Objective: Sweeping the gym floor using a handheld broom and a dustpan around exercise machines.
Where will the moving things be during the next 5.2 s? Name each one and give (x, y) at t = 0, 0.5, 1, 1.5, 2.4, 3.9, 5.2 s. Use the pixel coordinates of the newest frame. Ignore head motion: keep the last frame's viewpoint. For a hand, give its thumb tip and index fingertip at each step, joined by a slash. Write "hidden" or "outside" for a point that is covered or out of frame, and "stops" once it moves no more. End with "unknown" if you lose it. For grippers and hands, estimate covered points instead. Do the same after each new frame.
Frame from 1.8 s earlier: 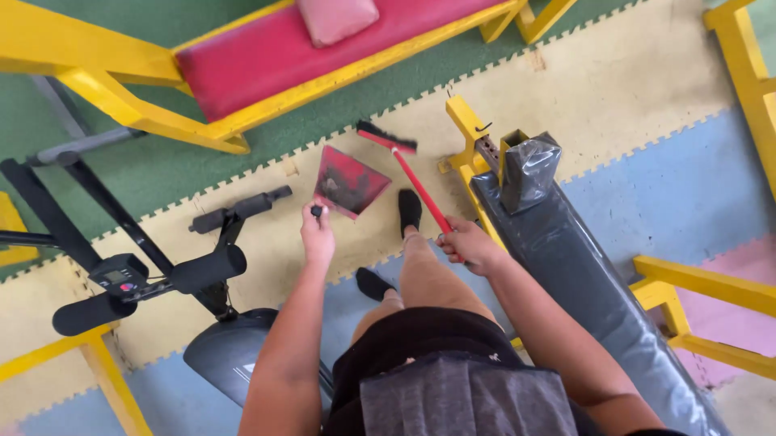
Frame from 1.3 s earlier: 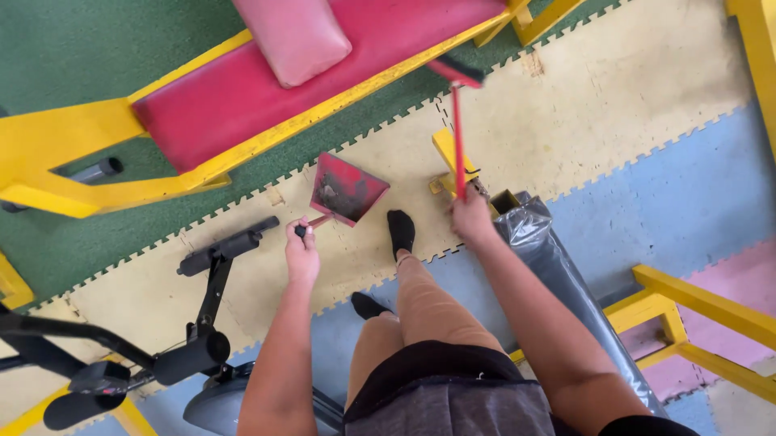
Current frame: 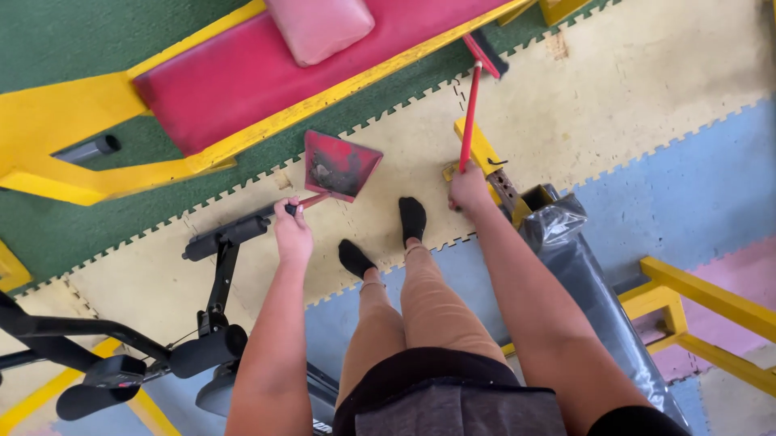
red long-handled dustpan: (338, 167) (315, 165) (312, 168) (310, 166) (309, 172) (278, 181) (252, 165)
red broom with black bristles: (470, 111) (374, 180) (401, 162) (458, 114) (389, 191) (433, 149) (295, 203)
left hand: (298, 206)/(292, 201) (285, 188)/(277, 183) (288, 193)/(281, 188) (287, 192)/(276, 185) (288, 195)/(278, 187) (238, 213)/(231, 203) (214, 191)/(211, 158)
right hand: (455, 172)/(458, 165) (427, 258)/(422, 237) (407, 231)/(415, 215) (448, 170)/(447, 168) (396, 262)/(398, 247) (428, 212)/(428, 203) (318, 268)/(323, 242)

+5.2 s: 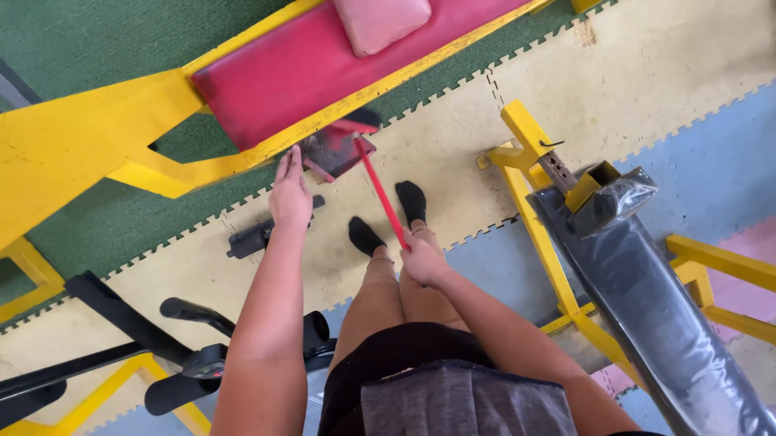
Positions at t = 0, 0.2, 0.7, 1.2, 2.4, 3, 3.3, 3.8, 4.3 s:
red long-handled dustpan: (333, 151) (334, 151) (335, 158) (337, 161) (338, 157) (339, 145) (335, 149) (334, 165) (358, 233)
red broom with black bristles: (378, 187) (401, 185) (402, 189) (471, 166) (414, 179) (424, 139) (387, 180) (488, 112) (394, 162)
left hand: (298, 179)/(295, 146) (305, 182)/(294, 148) (313, 189)/(297, 150) (313, 191)/(296, 151) (311, 190)/(297, 152) (310, 178)/(290, 151) (318, 169)/(298, 154) (322, 222)/(311, 214) (361, 268)/(349, 266)
right hand: (406, 248)/(405, 224) (455, 256)/(448, 237) (412, 255)/(411, 244) (463, 228)/(460, 223) (459, 243)/(452, 225) (428, 196)/(431, 194) (448, 247)/(429, 224) (511, 160)/(510, 161) (420, 213)/(419, 204)

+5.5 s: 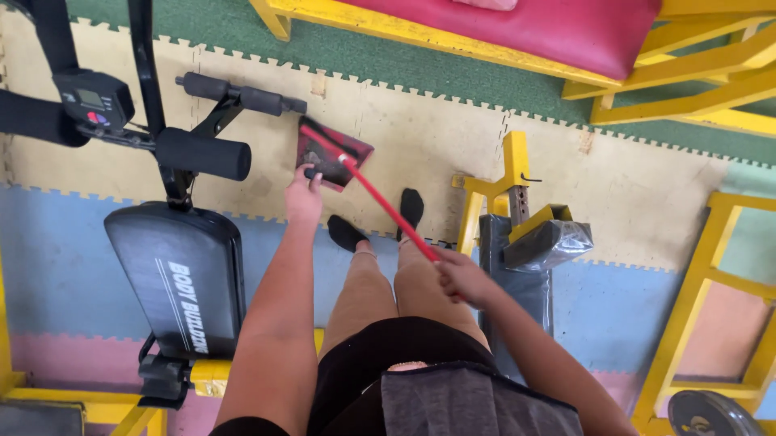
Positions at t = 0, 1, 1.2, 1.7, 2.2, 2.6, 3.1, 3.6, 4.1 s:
red long-handled dustpan: (330, 159) (309, 165) (313, 169) (333, 184) (368, 236) (418, 255) (429, 152) outside outside
red broom with black bristles: (383, 202) (405, 192) (479, 177) (369, 234) (462, 276) (495, 299) (496, 226) (488, 66) outside
left hand: (318, 175)/(310, 166) (291, 194)/(286, 184) (296, 201)/(291, 190) (319, 201)/(315, 190) (317, 244)/(310, 234) (337, 277)/(334, 269) (307, 228)/(295, 212) outside outside
right hand: (436, 264)/(426, 246) (461, 260)/(454, 242) (485, 231)/(485, 226) (402, 307)/(398, 281) (504, 368)/(496, 326) (548, 405)/(542, 355) (532, 370)/(536, 316) (497, 249)/(508, 196) (577, 89)/(581, 29)

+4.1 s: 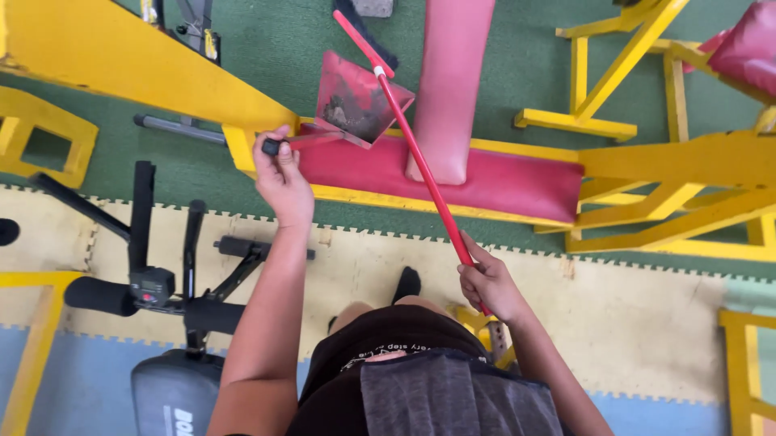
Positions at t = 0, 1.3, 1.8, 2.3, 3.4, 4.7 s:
red long-handled dustpan: (358, 102) outside outside outside outside outside
red broom with black bristles: (420, 161) outside outside outside outside outside
left hand: (286, 145)/(278, 137) outside outside outside outside outside
right hand: (460, 271)/(460, 231) (372, 101)/(370, 81) (336, 54)/(341, 32) outside outside outside

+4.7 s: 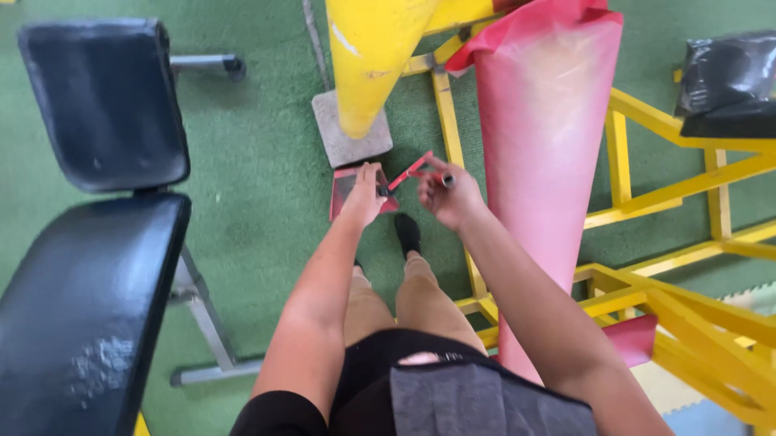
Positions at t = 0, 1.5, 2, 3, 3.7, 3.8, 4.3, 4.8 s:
red long-handled dustpan: (356, 194) (386, 209) (361, 206) (350, 210) (350, 210) (350, 210) hidden hidden
red broom with black bristles: (409, 173) (418, 168) (432, 185) (398, 191) (398, 191) hidden hidden hidden
left hand: (384, 199)/(377, 165) (397, 127)/(379, 108) (410, 115)/(402, 106) (352, 215)/(326, 197) (239, 405)/(211, 409) outside outside outside
right hand: (444, 164)/(427, 157) (389, 127)/(383, 124) (398, 132)/(399, 121) (395, 149)/(411, 152) (256, 406)/(239, 393) outside/(232, 430) outside outside

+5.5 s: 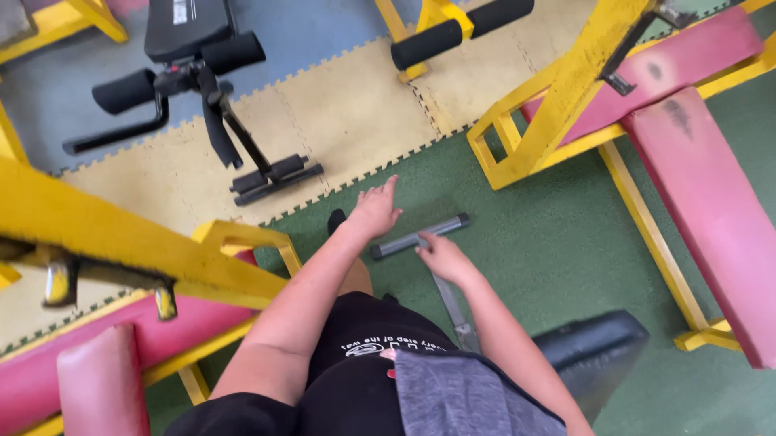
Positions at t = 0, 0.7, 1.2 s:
left hand: (399, 212)/(392, 174) (358, 48)/(349, 6) outside
right hand: (418, 250)/(421, 234) (383, 98)/(388, 91) (392, 19)/(395, 16)

